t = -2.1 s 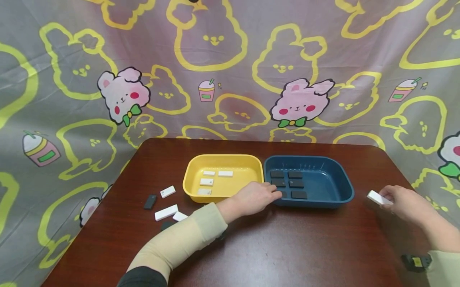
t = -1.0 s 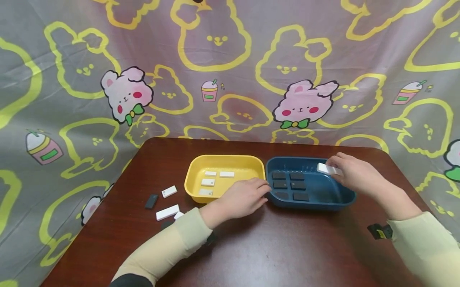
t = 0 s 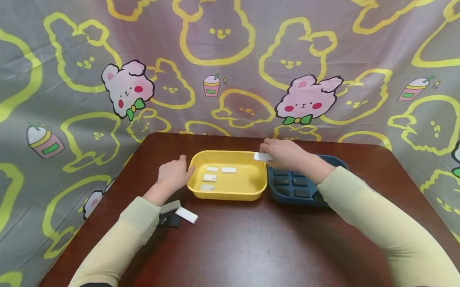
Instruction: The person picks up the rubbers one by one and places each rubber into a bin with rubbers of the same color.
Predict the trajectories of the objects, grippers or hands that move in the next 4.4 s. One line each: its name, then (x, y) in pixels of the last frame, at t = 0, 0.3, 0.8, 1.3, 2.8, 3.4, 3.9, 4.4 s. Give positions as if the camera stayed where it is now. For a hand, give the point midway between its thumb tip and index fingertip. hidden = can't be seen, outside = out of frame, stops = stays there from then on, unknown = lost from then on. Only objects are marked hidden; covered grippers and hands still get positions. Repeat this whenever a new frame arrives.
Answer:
long white rubber: (264, 157) (244, 164) (234, 171) (226, 178) (232, 178) stops
left hand: (188, 163) (190, 167) (189, 169) (189, 169) (189, 169) (189, 166) (187, 190) (188, 219)
right hand: (264, 161) (245, 164) (231, 168) (228, 177) (254, 191) (253, 196) stops

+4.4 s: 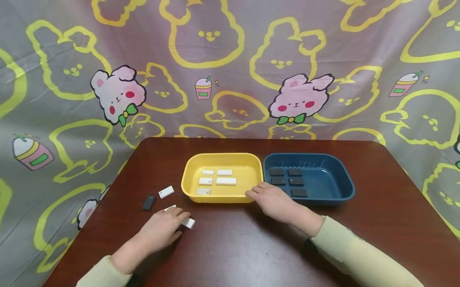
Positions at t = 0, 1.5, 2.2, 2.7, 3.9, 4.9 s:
long white rubber: (186, 222) (215, 191) (218, 183) (225, 190) stops
left hand: (184, 224) (212, 192) (225, 182) (222, 190) (200, 184) (168, 229)

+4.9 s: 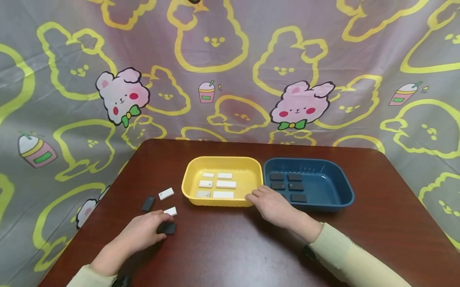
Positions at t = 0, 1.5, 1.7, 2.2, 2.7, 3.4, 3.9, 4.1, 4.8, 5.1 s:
black rubber: (167, 229) (221, 210) (238, 198) (276, 171) (305, 169) hidden hidden hidden (314, 177) (312, 176)
left hand: (168, 231) (222, 213) (239, 200) (278, 178) (305, 172) (316, 176) (318, 174) (317, 175) (316, 170) (307, 157)
right hand: (248, 202) (287, 184) (319, 175) (346, 179) (346, 183) stops

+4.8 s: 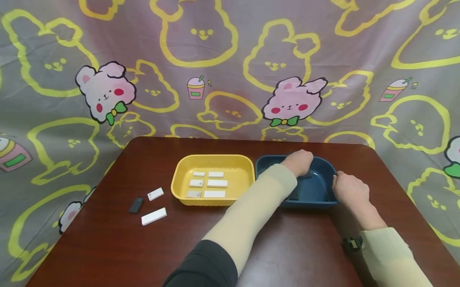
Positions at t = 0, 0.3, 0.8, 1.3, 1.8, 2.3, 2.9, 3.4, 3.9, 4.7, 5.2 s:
black rubber: (136, 205) (136, 205) (136, 205) (136, 205) (137, 203) (138, 201) (138, 203) (132, 195) (170, 175) (244, 163) (282, 160)
left hand: (308, 168) (299, 155) (248, 159) (167, 172) (142, 194) (138, 201) (137, 207) (135, 196) (174, 174) (245, 164) (283, 166)
right hand: (337, 180) (337, 180) (338, 180) (321, 169) (255, 192) (242, 202) (243, 202) (243, 201) (289, 183) (338, 178) (337, 181)

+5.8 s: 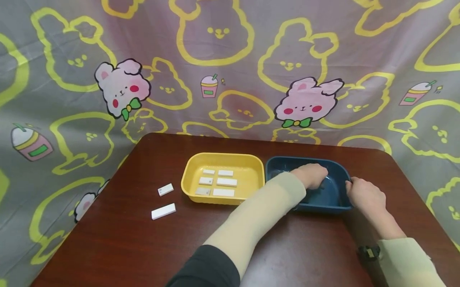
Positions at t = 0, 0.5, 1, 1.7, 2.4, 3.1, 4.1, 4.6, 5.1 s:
black rubber: (308, 178) (319, 190) stops
short white rubber: (165, 190) (165, 190) (165, 190) (165, 190) hidden hidden (165, 189) (163, 185) (179, 158)
left hand: (324, 183) (325, 186) (323, 187) (323, 186) (258, 176) (180, 177) (163, 192) (159, 186) (176, 161)
right hand: (351, 185) (350, 184) (350, 185) (350, 185) (349, 179) (276, 183) (252, 201) stops

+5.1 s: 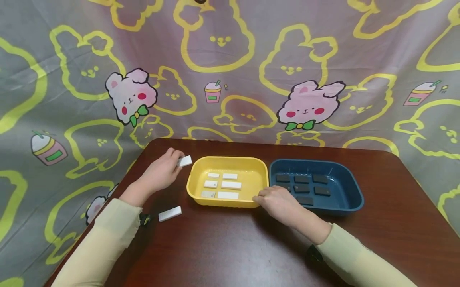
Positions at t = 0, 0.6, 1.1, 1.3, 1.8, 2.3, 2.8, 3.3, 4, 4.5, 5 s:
short white rubber: (184, 161) (237, 156) (251, 172) (250, 174) stops
left hand: (181, 164) (234, 156) (252, 167) (250, 172) (250, 175) (249, 174) (237, 172) (199, 170) (173, 206) (174, 212) (168, 215)

